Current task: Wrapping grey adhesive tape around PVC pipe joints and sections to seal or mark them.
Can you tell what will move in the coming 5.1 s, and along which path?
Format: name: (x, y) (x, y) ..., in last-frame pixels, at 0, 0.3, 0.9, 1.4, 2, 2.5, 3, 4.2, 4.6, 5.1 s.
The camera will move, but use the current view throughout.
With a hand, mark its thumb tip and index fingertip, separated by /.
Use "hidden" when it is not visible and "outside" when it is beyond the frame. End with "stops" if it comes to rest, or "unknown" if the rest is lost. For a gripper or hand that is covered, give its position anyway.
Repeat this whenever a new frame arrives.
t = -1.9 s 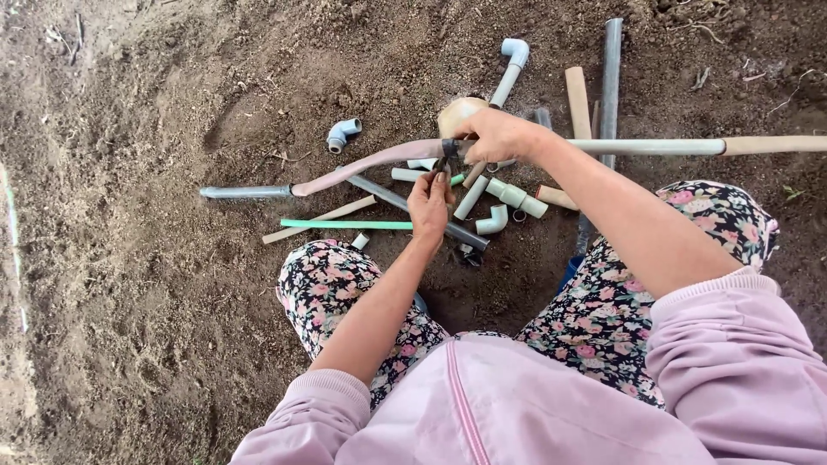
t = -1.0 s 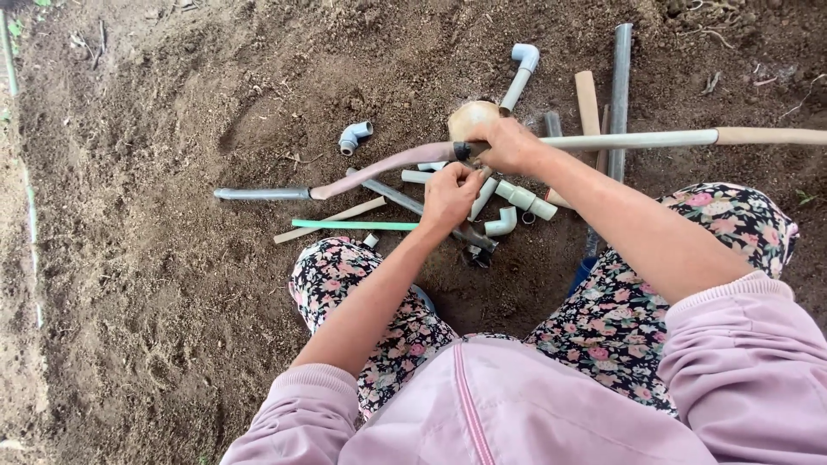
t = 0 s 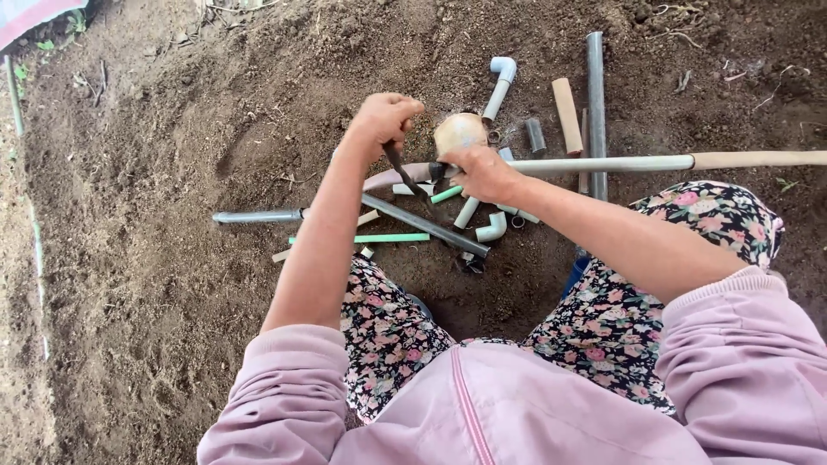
long pipe assembly with pink hose section: (417, 172) (415, 163) (408, 155) (406, 160) (409, 158) (408, 159) (406, 161) (406, 148) (407, 148) (407, 163)
dark grey tape strip: (406, 174) (436, 169) (431, 159) (428, 165) (424, 165) (429, 163) (431, 165) (432, 167) (433, 158) (439, 171)
left hand: (419, 107)/(418, 109) (426, 180)/(423, 187) (430, 169)/(428, 169) (430, 170)/(432, 174) (398, 154)/(429, 170) (423, 182)/(434, 167) (424, 176)/(420, 170) (435, 181)/(434, 180) (434, 180)/(439, 171) (420, 162)/(426, 173)
right hand: (449, 183)/(437, 163) (445, 177)/(443, 162) (439, 172)/(425, 153) (436, 161)/(419, 146) (417, 170)/(416, 142) (426, 159)/(427, 150) (424, 159)/(427, 148) (426, 148)/(425, 140) (428, 150)/(425, 145) (425, 162)/(425, 153)

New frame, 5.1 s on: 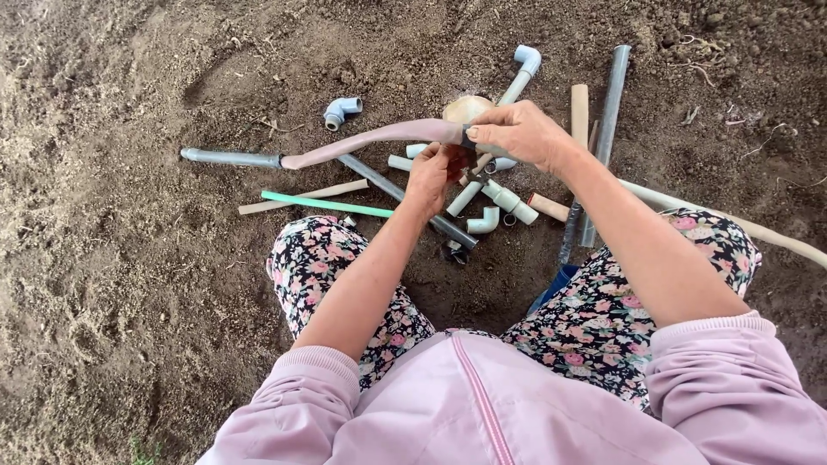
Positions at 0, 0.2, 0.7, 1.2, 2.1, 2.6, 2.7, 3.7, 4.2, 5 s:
long pipe assembly with pink hose section: (448, 132) (447, 138) (447, 138) (445, 136) (449, 132) (449, 124) (449, 126) (449, 148) (430, 163) (444, 157)
dark grey tape strip: (469, 150) (463, 154) (467, 143) (463, 134) (468, 144) (462, 145) (463, 146) (470, 143) (453, 157) (449, 175)
left hand: (453, 136)/(455, 149) (453, 142)/(452, 149) (464, 137)/(455, 122) (454, 134)/(438, 115) (486, 158)/(478, 153) (465, 165)/(467, 177) (466, 165)/(468, 177) (474, 122)/(465, 127) (471, 129)/(450, 133) (451, 210)/(438, 194)
right hand: (469, 135)/(467, 126) (466, 142)/(464, 133) (465, 141)/(464, 131) (461, 139)/(470, 114) (467, 131)/(463, 116) (471, 128)/(470, 114) (471, 127)/(471, 112) (477, 158)/(468, 154) (461, 175)/(465, 164) (463, 165)/(465, 164)

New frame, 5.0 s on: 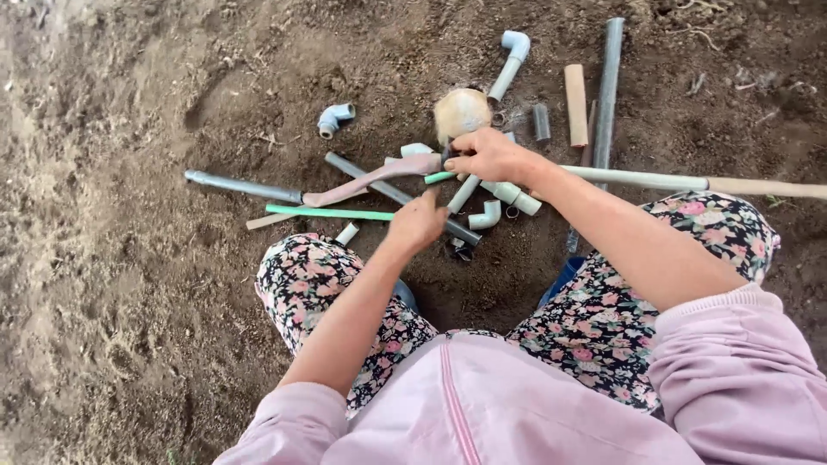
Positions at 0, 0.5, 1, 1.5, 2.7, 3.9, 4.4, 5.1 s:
long pipe assembly with pink hose section: (429, 163) (415, 176) (419, 173) (420, 174) (419, 180) (437, 125) (430, 146) (425, 162)
dark grey tape strip: (439, 178) (434, 169) (434, 164) (435, 171) (437, 177) (457, 143) (458, 157) (453, 167)
left hand: (444, 213)/(431, 198) (445, 166)/(434, 149) (439, 177)/(432, 156) (406, 149)/(411, 167) (445, 170)/(446, 162) (450, 180)/(440, 156) (459, 184)/(454, 164) (432, 169)/(443, 174)
right hand: (449, 169)/(451, 168) (439, 180)/(445, 186) (440, 178)/(437, 174) (442, 180)/(437, 171) (441, 182)/(439, 177) (466, 152)/(462, 125) (458, 170)/(453, 139) (450, 185)/(445, 158)

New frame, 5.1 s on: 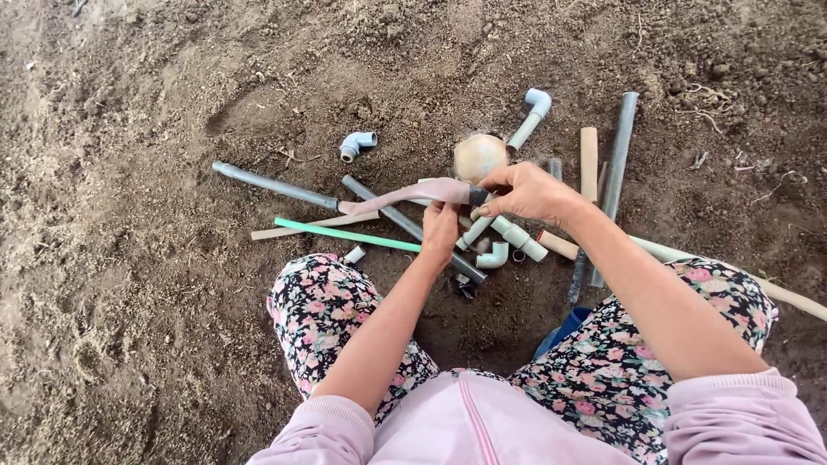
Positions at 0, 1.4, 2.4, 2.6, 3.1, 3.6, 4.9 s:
long pipe assembly with pink hose section: (456, 191) (460, 183) (458, 186) (458, 187) (458, 188) (457, 188) (461, 173)
dark grey tape strip: (476, 198) (479, 184) (475, 194) (474, 195) (476, 198) (474, 197) (482, 177)
left hand: (455, 197)/(464, 204) (467, 200)/(474, 218) (459, 187)/(470, 210) (457, 192)/(465, 200) (460, 193)/(462, 198) (460, 194)/(462, 195) (478, 187)/(476, 202)
right hand: (478, 216)/(476, 190) (483, 209)/(480, 180) (481, 211)/(477, 185) (481, 212)/(476, 186) (482, 213)/(477, 187) (481, 211)/(476, 186) (481, 195)/(480, 170)

